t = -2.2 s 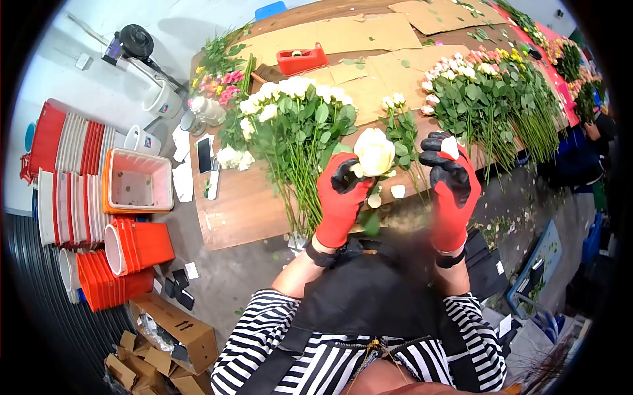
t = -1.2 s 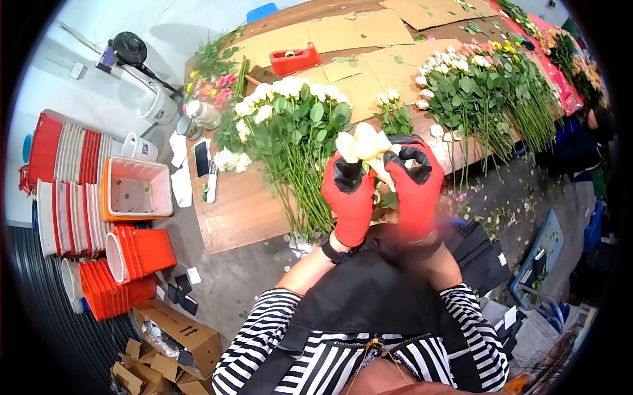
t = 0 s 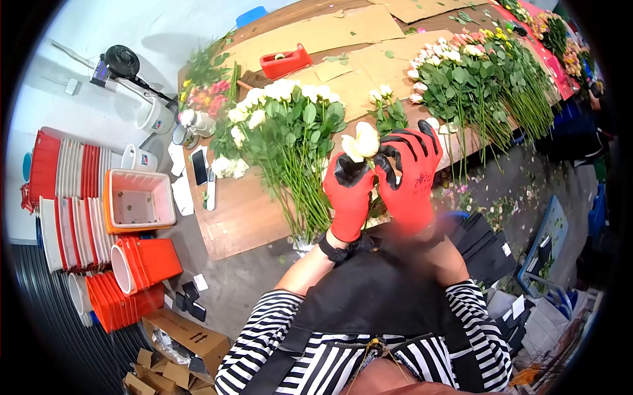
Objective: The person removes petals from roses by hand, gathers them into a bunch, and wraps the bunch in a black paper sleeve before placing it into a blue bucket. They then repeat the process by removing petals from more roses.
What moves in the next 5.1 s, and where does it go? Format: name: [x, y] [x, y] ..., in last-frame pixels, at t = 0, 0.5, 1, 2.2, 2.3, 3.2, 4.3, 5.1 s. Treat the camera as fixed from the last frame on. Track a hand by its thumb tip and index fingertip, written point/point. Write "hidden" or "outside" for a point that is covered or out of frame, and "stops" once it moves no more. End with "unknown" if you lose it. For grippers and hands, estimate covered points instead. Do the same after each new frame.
single white rose: [362, 144] [281, 97] hidden hidden hidden hidden hidden hidden
small bunch of white roses: [389, 115] [389, 115] [397, 116] [404, 94] [408, 105] stops
black paper sleeve: hidden hidden hidden [447, 238] [447, 238] [447, 238] [450, 247] [521, 349]
large bunch of purple roses: hidden hidden hidden hidden hidden [447, 270] [459, 239] [483, 325]
left hand: [370, 167]/[355, 156] [293, 124]/[292, 113] [349, 145]/[351, 141] [387, 199]/[377, 174] [391, 216]/[388, 189] [434, 243]/[436, 223] [453, 257]/[452, 239] [454, 331]/[481, 315]
right hand: [383, 165]/[386, 144] [376, 210]/[380, 175] [416, 161]/[423, 150] [436, 150]/[440, 148] [434, 154]/[445, 148] [473, 268]/[492, 282] [442, 258]/[459, 255] [493, 364]/[499, 359]

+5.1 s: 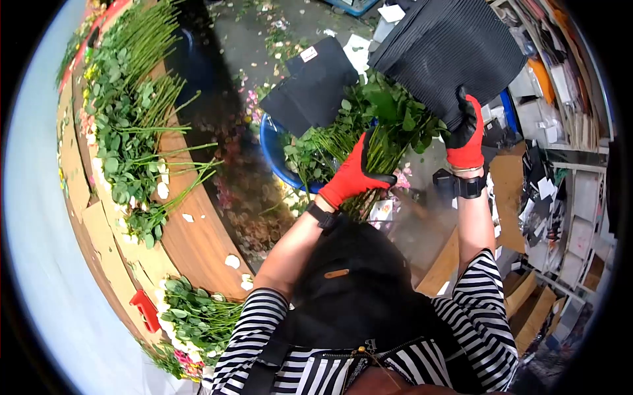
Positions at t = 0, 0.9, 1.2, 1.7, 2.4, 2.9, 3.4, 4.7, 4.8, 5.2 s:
black paper sleeve: [447, 56] [504, 136] [476, 144] [443, 159] [473, 149] [488, 159] [465, 162] hidden hidden hidden
large bunch of purple roses: [388, 133] [471, 187] [466, 197] [444, 213] [478, 207] [467, 215] [466, 215] [188, 330] [183, 345] [173, 300]
left hand: [388, 185]/[372, 131] [409, 203]/[411, 191] [404, 231]/[406, 218] [393, 270]/[388, 247] [435, 275]/[431, 267] [416, 253]/[422, 243] [411, 262]/[415, 249] [266, 281]/[259, 281] [246, 290]/[244, 288] [229, 264]/[232, 263]
right hand: [464, 105]/[457, 91] [516, 147]/[522, 134] [500, 142]/[495, 131] [470, 148]/[467, 145] [494, 125]/[489, 127] [513, 138]/[500, 125] [487, 139]/[482, 141] [340, 230]/[320, 214] [314, 284]/[284, 268] [264, 251]/[248, 236]

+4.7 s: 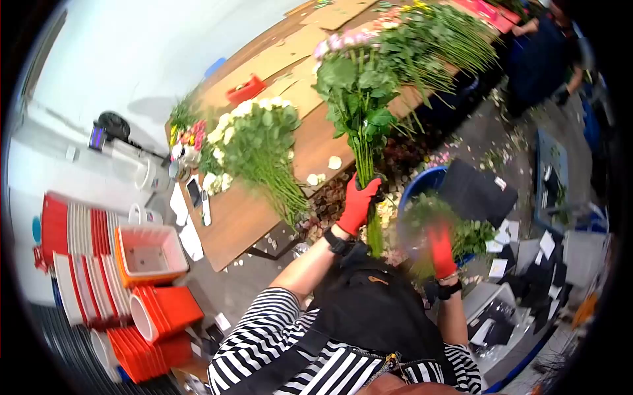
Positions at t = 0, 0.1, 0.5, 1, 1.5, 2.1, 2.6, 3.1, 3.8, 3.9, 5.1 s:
large bunch of purple roses: [358, 109] [320, 106] [305, 110] [306, 103] [313, 98] [306, 99] stops
small bunch of purple roses: hidden hidden hidden hidden hidden hidden [344, 133] [330, 127] [319, 127] [308, 125] [285, 119]
left hand: [380, 180]/[375, 175] [360, 166]/[358, 165] [342, 159]/[338, 163] [321, 163]/[320, 165] [325, 156]/[322, 158] [292, 114]/[291, 108] [316, 112]/[313, 90] [316, 114]/[307, 91] [309, 121]/[303, 106] [302, 122]/[296, 108] [272, 116]/[277, 105]
right hand: [428, 228]/[433, 211] [378, 222]/[385, 194] [360, 188]/[368, 172] [357, 143]/[365, 126] [355, 133]/[356, 125] [362, 136]/[361, 130] [377, 160]/[377, 150] [369, 157]/[362, 146] [363, 160]/[359, 147] [361, 161]/[355, 148] [364, 137]/[359, 126]

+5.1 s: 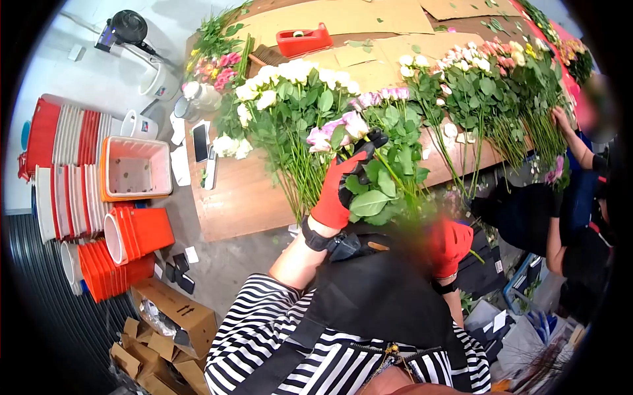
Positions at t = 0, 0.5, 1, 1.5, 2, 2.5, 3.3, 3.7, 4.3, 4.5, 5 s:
small bunch of purple roses: [368, 163] [383, 177] [398, 185] [415, 196] [417, 200] [418, 210] [428, 175] [427, 166] [485, 91] [477, 92] [477, 92]
left hand: [360, 170]/[373, 151] [397, 195]/[403, 178] [419, 207]/[428, 197] [427, 217]/[439, 197] [425, 229]/[439, 210] [414, 221]/[425, 205] [468, 175]/[478, 156] [452, 141]/[461, 138] [396, 154]/[406, 151] [373, 170]/[385, 168] [354, 175]/[358, 167]
right hand: [439, 228]/[443, 218] [447, 218]/[465, 196] [433, 196]/[448, 179] [488, 206]/[495, 195] [467, 215]/[481, 193] [483, 211]/[493, 190] [435, 238]/[440, 227] [438, 237]/[448, 219] [490, 159]/[498, 150] [482, 143]/[489, 136] [442, 168]/[454, 155]

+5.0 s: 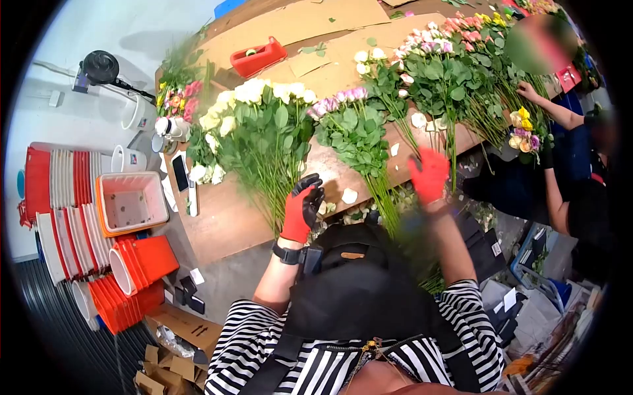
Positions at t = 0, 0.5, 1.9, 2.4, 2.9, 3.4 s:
small bunch of purple roses: hidden hidden [336, 156] [348, 182] [361, 173] [348, 201]
left hand: [311, 188]/[315, 180] [302, 183]/[309, 174] [322, 190]/[327, 172] [331, 205]/[335, 178] [352, 216]/[344, 175] [361, 218]/[365, 195]
right hand: [408, 164]/[420, 148] [386, 182]/[394, 171] [394, 232]/[397, 221] [394, 240]/[398, 226] [387, 244]/[391, 225] [422, 218]/[429, 178]

